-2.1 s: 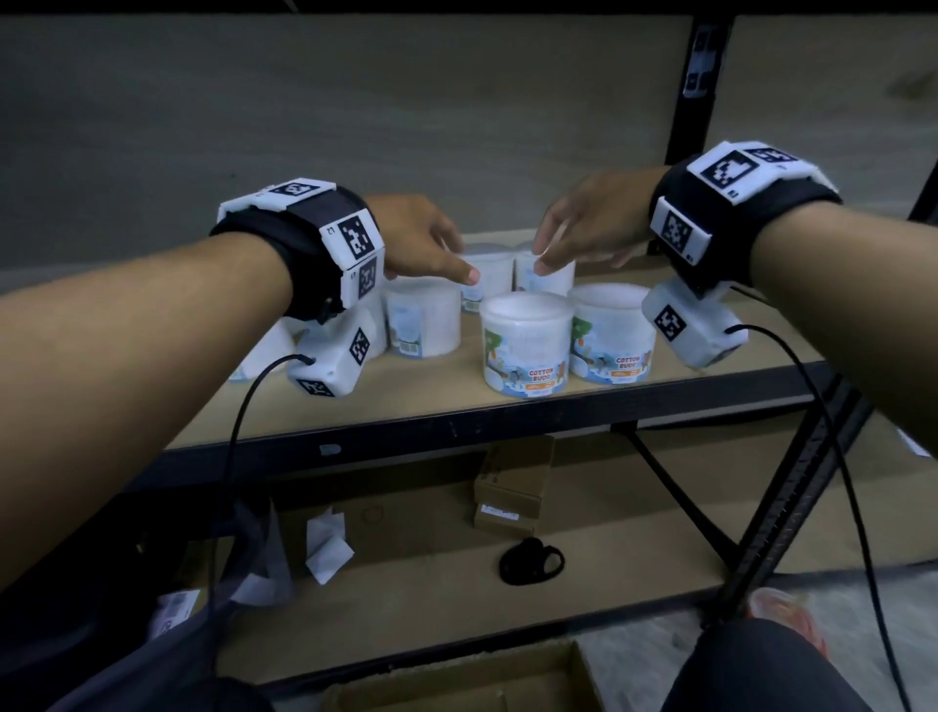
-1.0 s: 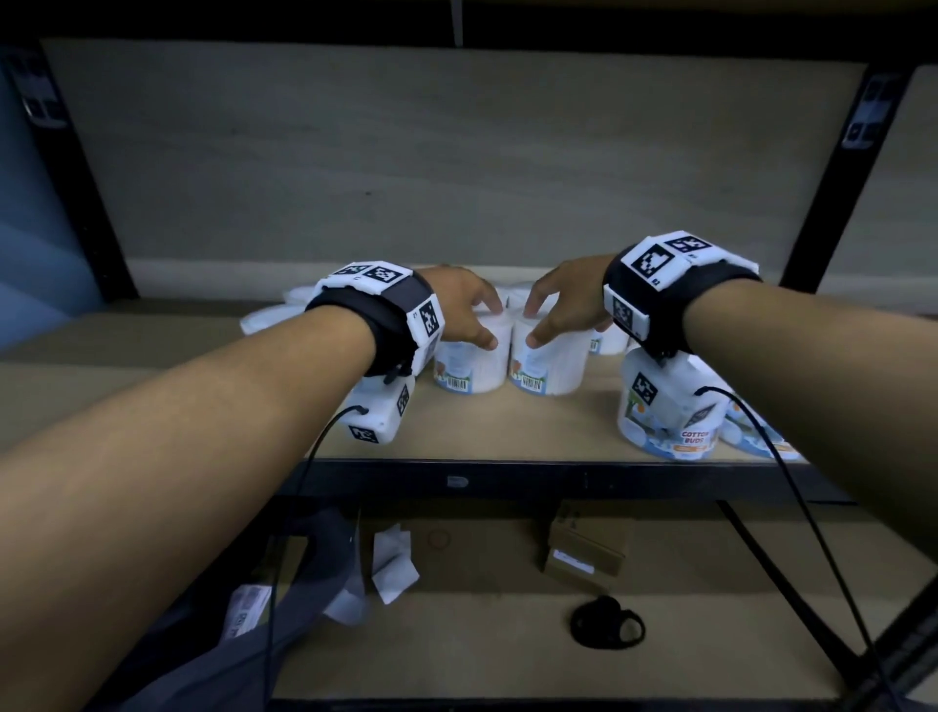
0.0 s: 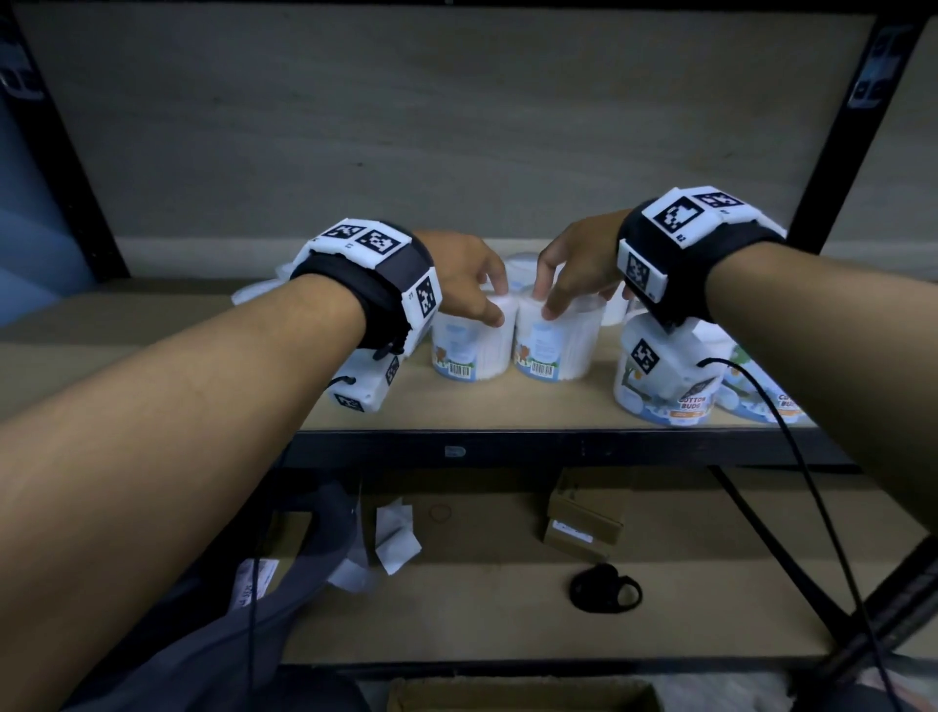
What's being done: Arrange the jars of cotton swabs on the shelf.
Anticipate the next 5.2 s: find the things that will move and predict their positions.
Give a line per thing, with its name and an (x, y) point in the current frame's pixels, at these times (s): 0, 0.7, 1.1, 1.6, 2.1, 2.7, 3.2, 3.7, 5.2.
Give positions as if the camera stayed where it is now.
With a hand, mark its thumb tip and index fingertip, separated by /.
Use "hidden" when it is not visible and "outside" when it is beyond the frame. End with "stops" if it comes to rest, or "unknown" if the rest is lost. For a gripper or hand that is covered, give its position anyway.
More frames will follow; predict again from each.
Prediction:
cotton buds jar: (473, 339) (479, 368) (479, 363) (476, 366) (476, 366) (469, 367) (466, 367) (461, 368) (467, 383)
cotton buds jar: (557, 339) (570, 367) (571, 363) (571, 364) (571, 363) (567, 364) (564, 366) (561, 367) (572, 377)
left hand: (503, 314)/(505, 288) (514, 340)/(518, 311) (509, 337)/(517, 309) (518, 340)/(502, 301) (515, 341)/(528, 310) (527, 331)/(507, 288) (494, 340)/(493, 309) (513, 344)/(483, 302) (581, 326)/(544, 279)
right hand: (545, 307)/(538, 291) (542, 336)/(561, 322) (546, 332)/(564, 318) (557, 347)/(562, 326) (544, 334)/(556, 314) (534, 335)/(535, 301) (544, 340)/(539, 314) (543, 352)/(528, 315) (626, 310)/(595, 286)

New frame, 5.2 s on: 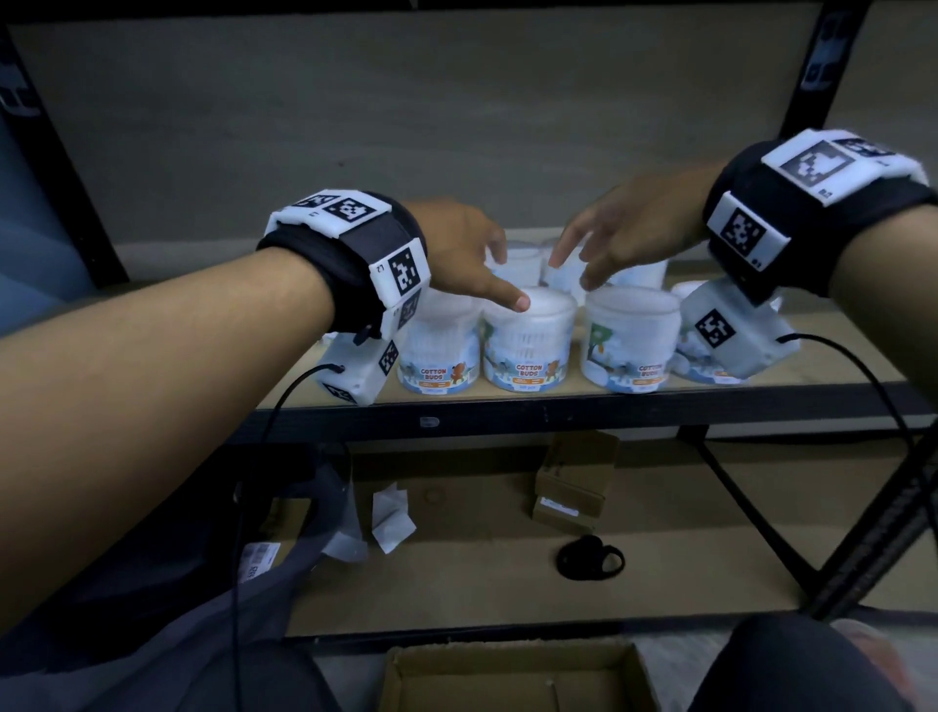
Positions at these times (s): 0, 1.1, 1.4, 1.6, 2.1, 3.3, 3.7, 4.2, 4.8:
cotton buds jar: (630, 339) (620, 343) (619, 343) (619, 340) (618, 357) stops
cotton buds jar: (701, 349) (734, 333) (730, 335) (728, 334) (723, 332) hidden hidden hidden hidden
cotton buds jar: hidden hidden hidden hidden hidden (269, 316) (272, 318) (264, 331) (255, 344)
cotton buds jar: hidden hidden hidden hidden hidden (342, 310) (344, 311) (338, 322) (332, 335)
left hand: (532, 300)/(505, 261) (677, 326)/(615, 307) (674, 325)/(620, 305) (671, 326)/(619, 304) (642, 309)/(602, 265) (287, 298)/(286, 260) (286, 306)/(283, 273) (282, 316)/(276, 292) (271, 327)/(274, 286)
right hand: (573, 285)/(547, 266) (697, 319)/(695, 295) (702, 319)/(698, 296) (702, 318)/(695, 294) (658, 281)/(662, 254) (320, 288)/(327, 253) (326, 296)/(329, 279) (323, 310)/(329, 296) (307, 324)/(321, 302)

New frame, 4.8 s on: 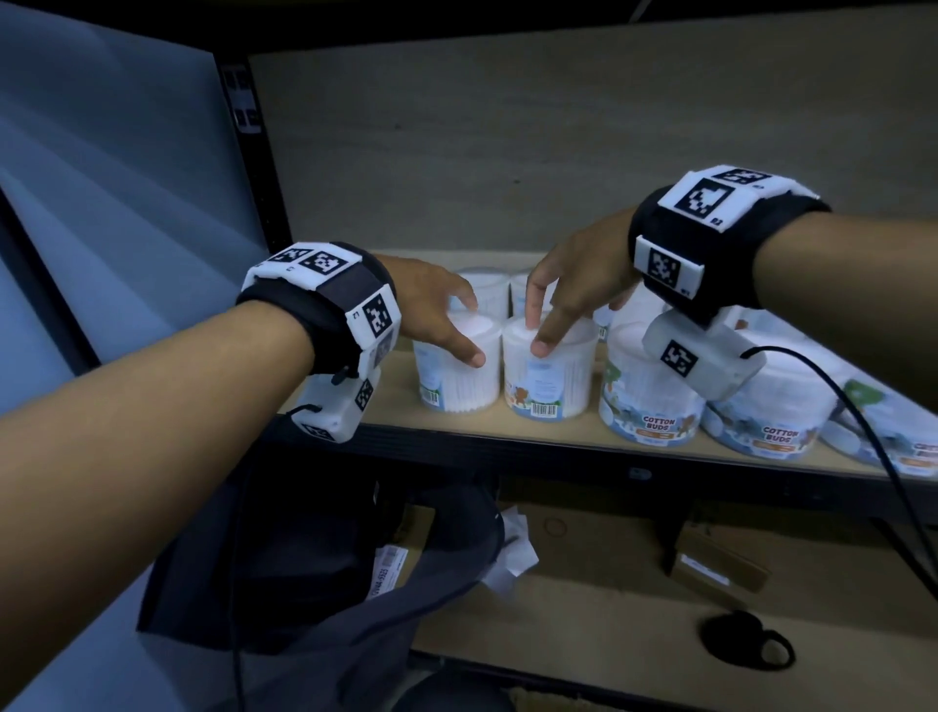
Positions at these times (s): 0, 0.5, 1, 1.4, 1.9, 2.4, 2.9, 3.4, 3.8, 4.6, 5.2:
left hand: (486, 353)/(475, 307) (463, 354)/(489, 313) (473, 354)/(479, 297) (490, 358)/(476, 326) (476, 353)/(489, 315) (500, 339)/(481, 290) (493, 347)/(496, 316) (473, 355)/(499, 313) (485, 359)/(494, 324) (493, 349)/(496, 323) (724, 285)/(704, 283)
right hand: (531, 355)/(533, 330) (513, 355)/(543, 322) (533, 352)/(538, 320) (519, 356)/(539, 331) (509, 351)/(532, 326) (532, 358)/(522, 321) (528, 356)/(526, 326) (521, 352)/(524, 318) (523, 357)/(528, 318) (522, 340)/(547, 314) (812, 286)/(796, 291)

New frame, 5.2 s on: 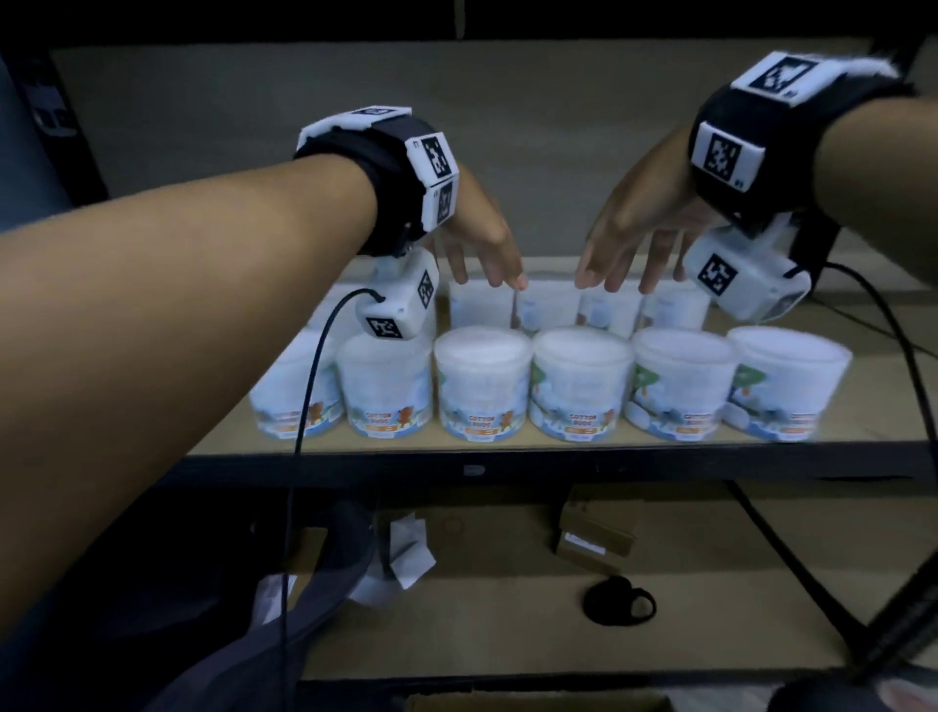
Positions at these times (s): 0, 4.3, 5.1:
left hand: (522, 289)/(517, 286) (639, 311)/(650, 278) unknown
right hand: (589, 286)/(586, 291) (675, 301)/(686, 273) unknown

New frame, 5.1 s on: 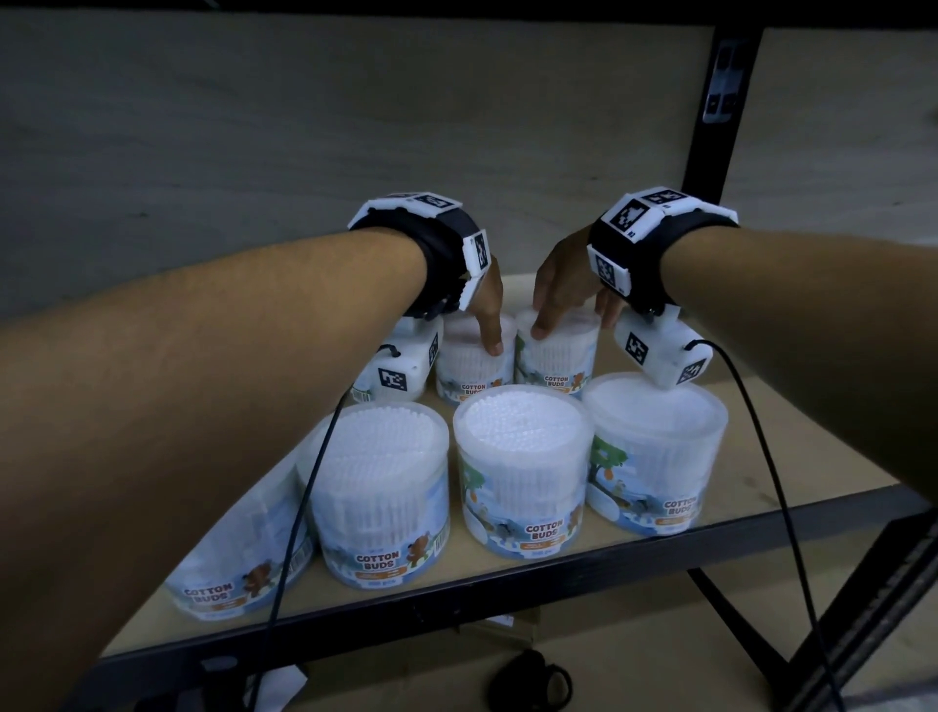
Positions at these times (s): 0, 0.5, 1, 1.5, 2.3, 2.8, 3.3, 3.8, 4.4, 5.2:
cotton buds jar: (555, 352) (553, 352) (569, 358) (580, 365) (590, 365) (593, 364) (590, 362) hidden hidden hidden

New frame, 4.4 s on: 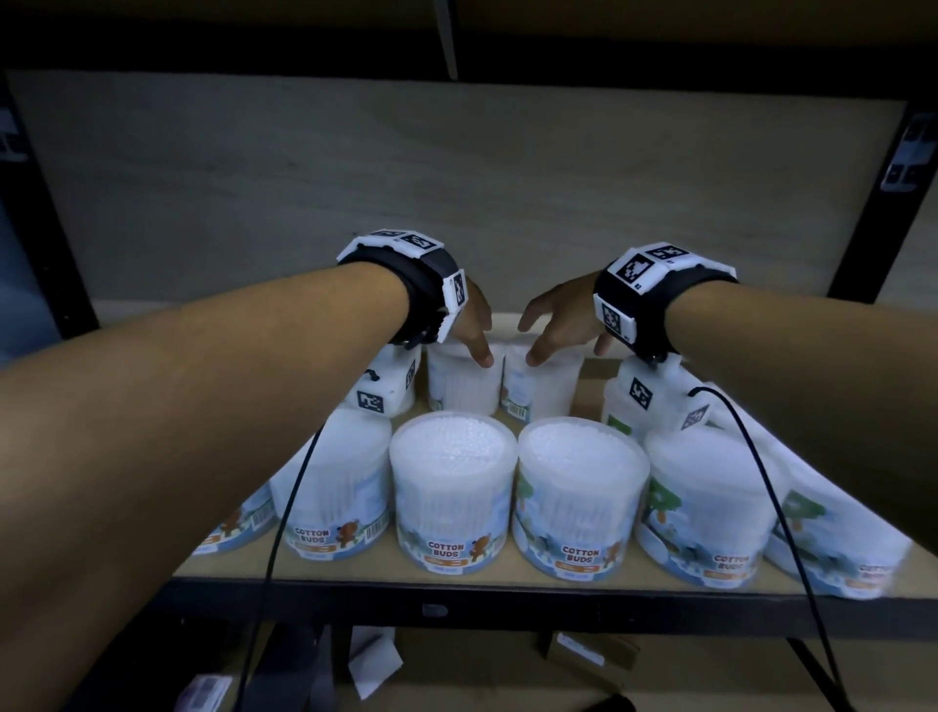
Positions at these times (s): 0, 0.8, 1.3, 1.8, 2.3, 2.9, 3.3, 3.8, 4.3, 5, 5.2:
cotton buds jar: (465, 377) (465, 382) (459, 385) (443, 385) (456, 384) (460, 383) (461, 384) (461, 381) (461, 383) (461, 390) (462, 391)
cotton buds jar: (541, 380) (545, 386) (544, 391) (534, 389) (541, 390) (540, 389) (537, 386) (538, 384) (540, 386) (553, 393) (555, 396)
left hand: (500, 345)/(482, 309) (494, 374)/(472, 337) (486, 385)/(469, 347) (483, 372)/(466, 326) (486, 380)/(463, 349) (470, 370)/(483, 332) (505, 375)/(462, 348) (487, 354)/(495, 319) (501, 368)/(479, 344) (465, 371)/(456, 359) (444, 372)/(453, 366)
right hand: (524, 362)/(522, 323) (535, 378)/(524, 346) (519, 387)/(519, 360) (507, 392)/(491, 354) (531, 384)/(514, 349) (525, 378)/(529, 351) (535, 369)/(519, 336) (530, 366)/(522, 339) (537, 361)/(514, 329) (550, 386)/(520, 361) (546, 390)/(518, 357)

